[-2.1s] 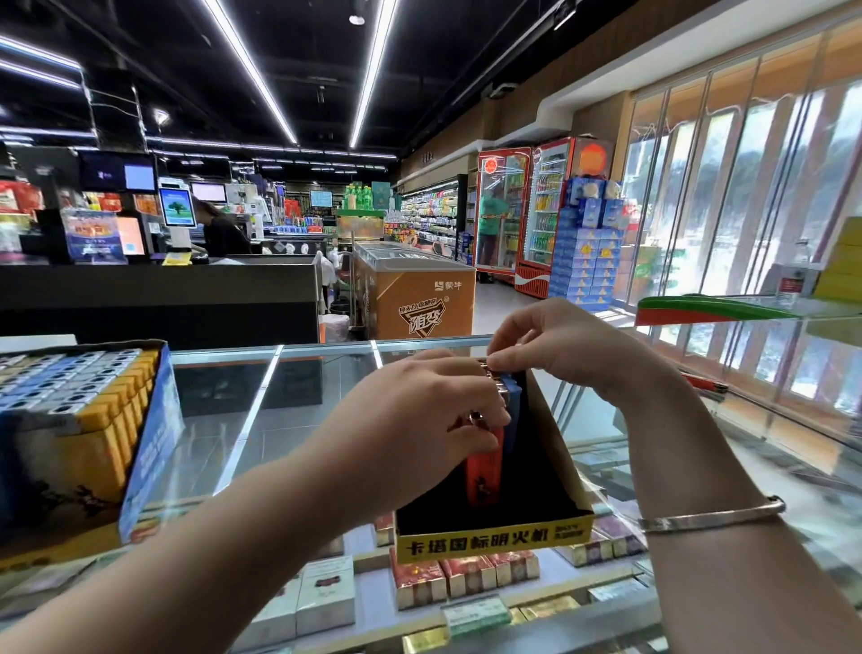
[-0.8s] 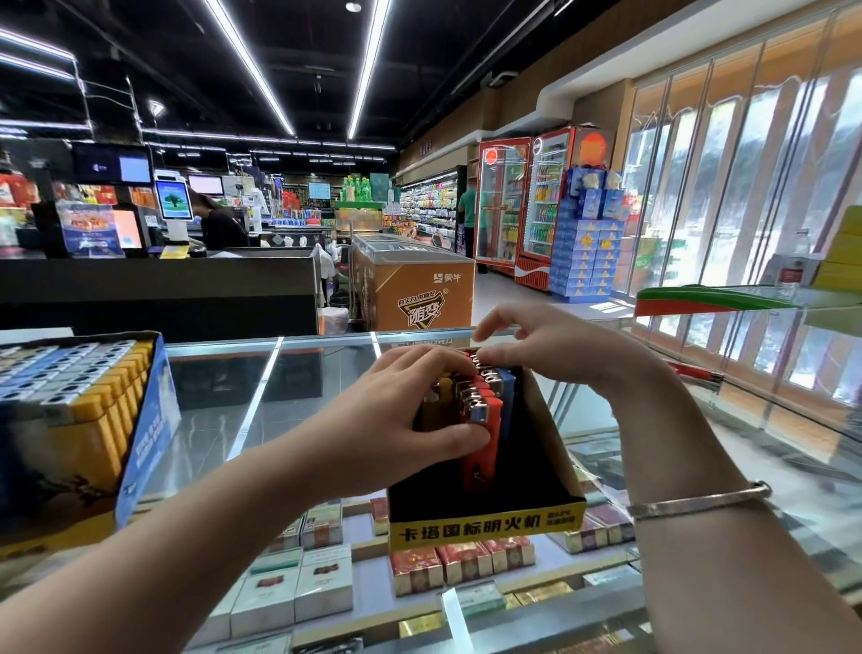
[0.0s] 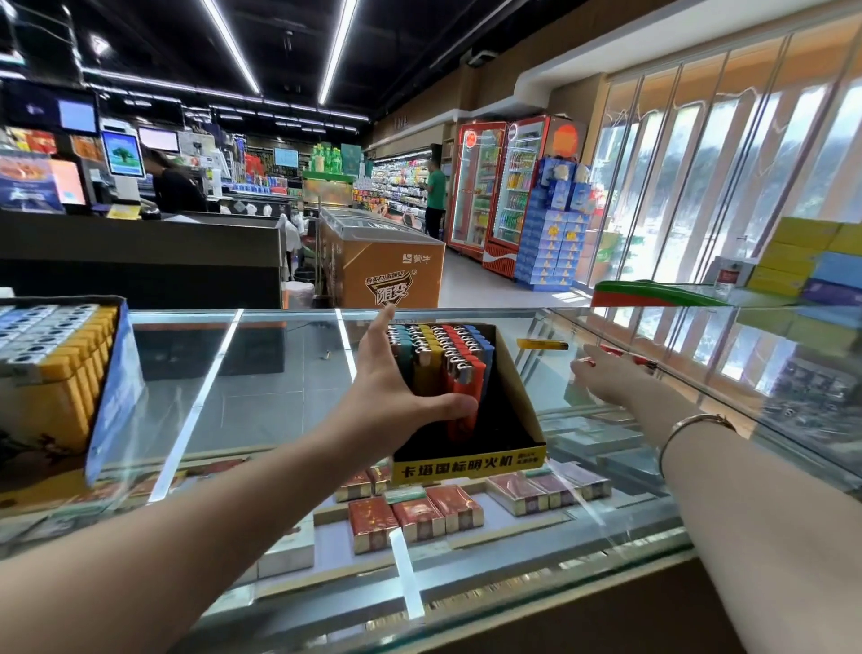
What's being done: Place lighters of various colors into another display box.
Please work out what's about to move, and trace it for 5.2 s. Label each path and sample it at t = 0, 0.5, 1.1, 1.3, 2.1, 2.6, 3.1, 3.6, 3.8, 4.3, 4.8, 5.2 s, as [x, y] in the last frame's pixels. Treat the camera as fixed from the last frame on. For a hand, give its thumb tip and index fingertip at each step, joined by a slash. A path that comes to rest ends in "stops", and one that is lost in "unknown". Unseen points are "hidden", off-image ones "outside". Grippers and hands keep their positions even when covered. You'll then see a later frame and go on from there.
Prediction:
yellow lighter: [541, 345] [541, 345] [541, 345] [541, 345] [475, 306] [395, 260] [352, 302] [368, 338] [366, 375] [377, 384] stops
red lighter: [630, 356] [614, 350] [600, 344] [589, 338] [524, 323] [448, 244] [374, 276] [452, 284] [449, 289] [449, 290] [426, 295] [402, 296]
red lighter: hidden hidden hidden hidden hidden [465, 253] [405, 282] [469, 287] [465, 291] [461, 292] [456, 287] [428, 292]
left hand: [478, 410]/[404, 294] [474, 400]/[423, 298] [464, 408]/[423, 307] [465, 409]/[426, 310] [421, 413]/[431, 314] [389, 410]/[369, 300] [382, 320]/[376, 276] [379, 331]/[391, 318] [383, 373]/[393, 342] [404, 379]/[390, 366] [408, 357]/[410, 317] [414, 326]/[415, 312]
right hand: [574, 360]/[586, 346] [593, 368]/[594, 356] [610, 373]/[618, 363] [595, 362]/[603, 351] [534, 336]/[532, 326] [416, 266]/[411, 251] [375, 311]/[373, 286] [430, 256]/[442, 261] [427, 260]/[436, 264] [436, 238]/[436, 256] [428, 250]/[434, 251] [396, 272]/[412, 275]

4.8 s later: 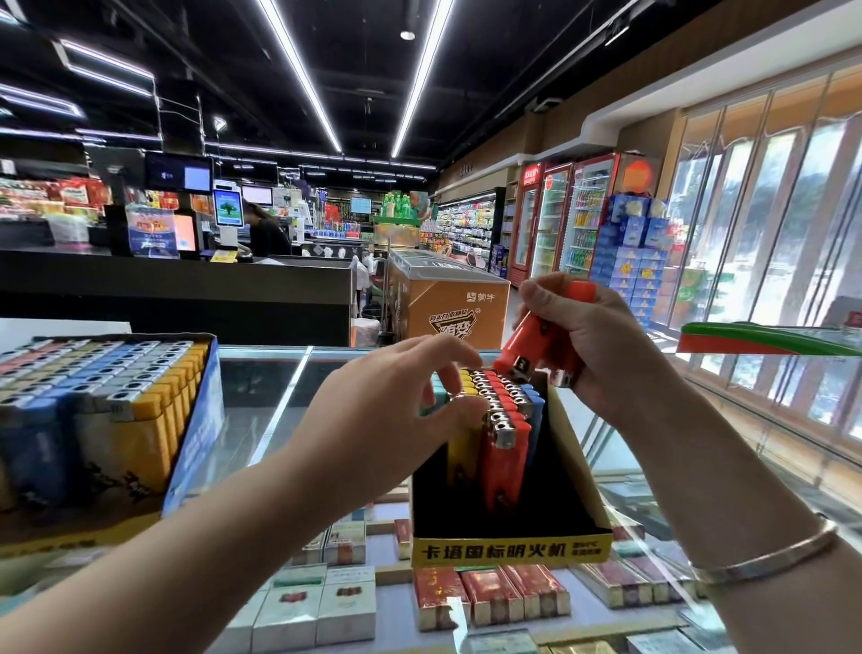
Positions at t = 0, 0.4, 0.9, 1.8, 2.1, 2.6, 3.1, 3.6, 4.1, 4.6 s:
red lighter: [528, 342] [508, 344] [513, 424] [512, 483] [509, 480] [509, 480] hidden hidden hidden hidden
red lighter: [571, 334] [545, 340] [572, 338] [563, 339] [553, 328] [497, 332] [517, 452] [509, 482] [502, 482] [521, 464]
left hand: [505, 414]/[501, 365] [515, 379]/[513, 362] [495, 385]/[517, 355] [544, 459]/[551, 442] [535, 433]/[541, 413] [462, 345]/[460, 332] [546, 423]/[560, 379] [551, 457]/[537, 442] [547, 474]/[546, 457] [480, 394]/[457, 347]
right hand: [521, 290]/[526, 291] [486, 314]/[502, 317] [551, 274]/[540, 305] [552, 266]/[532, 310] [583, 237]/[543, 308] [487, 322]/[495, 326] [520, 299]/[514, 333] [472, 335]/[480, 366] [474, 337]/[477, 364] [552, 363]/[537, 389]

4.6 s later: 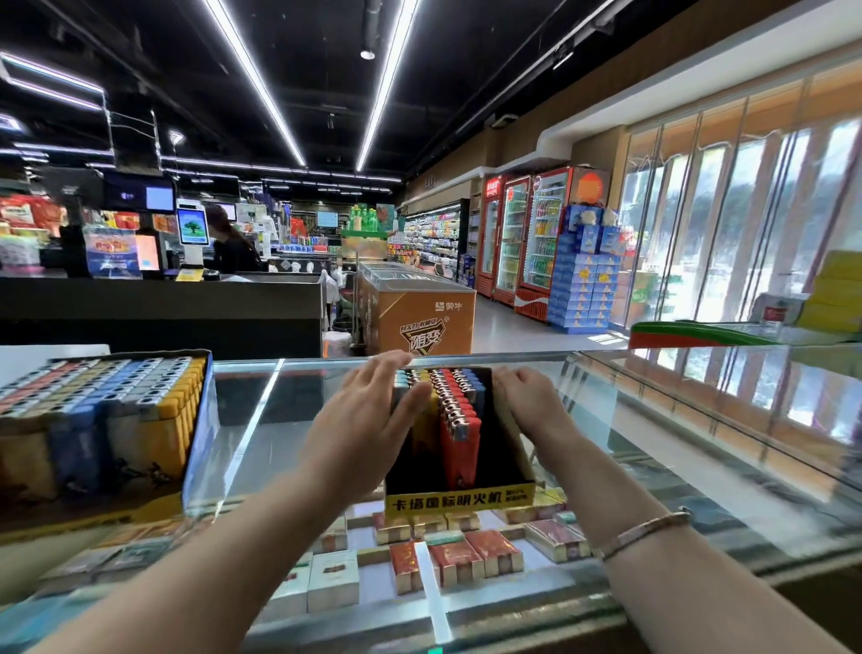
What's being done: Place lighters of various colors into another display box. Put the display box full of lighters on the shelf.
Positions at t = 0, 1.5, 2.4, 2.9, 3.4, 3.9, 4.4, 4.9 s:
yellow and black lighter display box: [455, 445] [497, 379] [512, 397] [809, 449] outside outside outside outside
left hand: [432, 384]/[416, 351] [467, 390]/[471, 370] [481, 402]/[493, 389] [759, 422]/[786, 391] outside outside outside outside
right hand: [495, 361]/[485, 383] [538, 387]/[524, 370] [561, 392]/[547, 394] outside/[854, 440] outside unknown

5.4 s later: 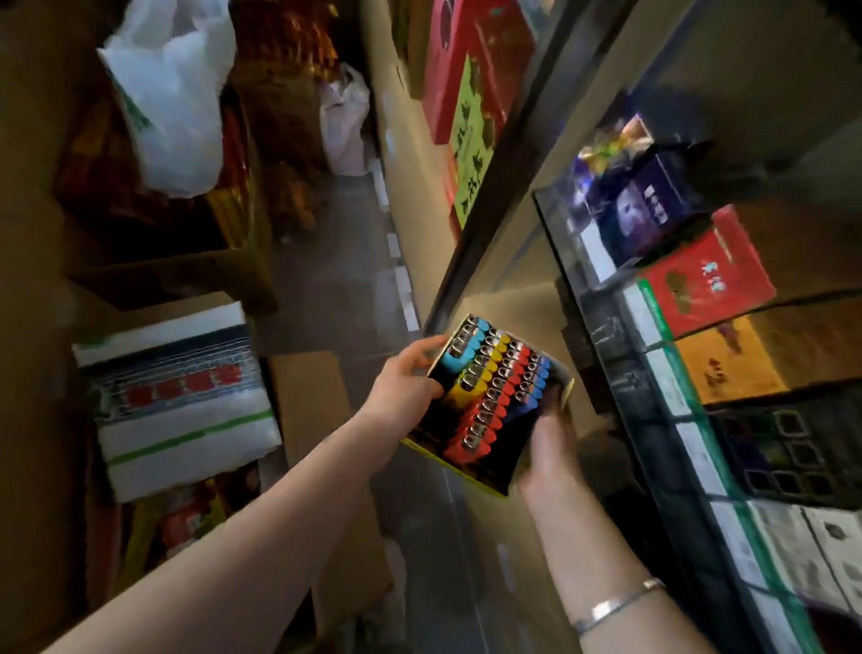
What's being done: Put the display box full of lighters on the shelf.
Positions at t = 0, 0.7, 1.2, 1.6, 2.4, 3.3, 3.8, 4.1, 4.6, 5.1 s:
yellow and black lighter display box: [488, 402] [522, 351] [530, 314] [523, 319] stops
left hand: [436, 390]/[452, 338] [469, 364]/[457, 343] [491, 341]/[509, 328] [483, 346]/[483, 318] [301, 593]/[314, 563] outside unknown
right hand: [542, 373]/[518, 378] [562, 366]/[556, 367] [529, 358]/[556, 346] [524, 362]/[557, 344] [365, 597]/[345, 588] outside unknown

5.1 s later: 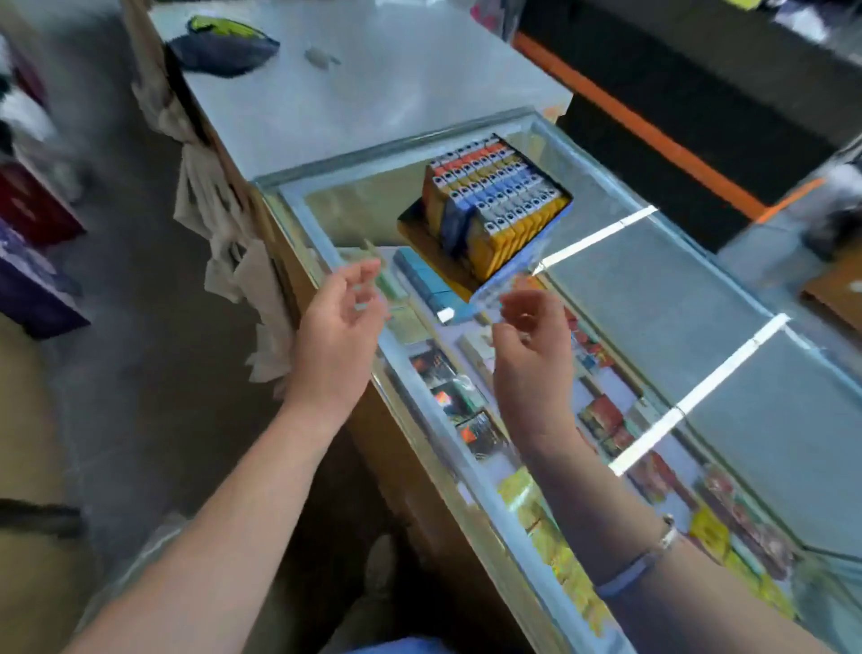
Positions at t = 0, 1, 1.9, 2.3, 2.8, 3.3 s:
blue and yellow lighter display box: [485, 222] [503, 256] [782, 494] outside hidden hidden
left hand: [381, 297]/[387, 266] [441, 183]/[477, 202] [788, 440]/[769, 401] outside unknown
right hand: [497, 326]/[495, 305] [562, 257]/[542, 247] outside/[848, 480] outside unknown

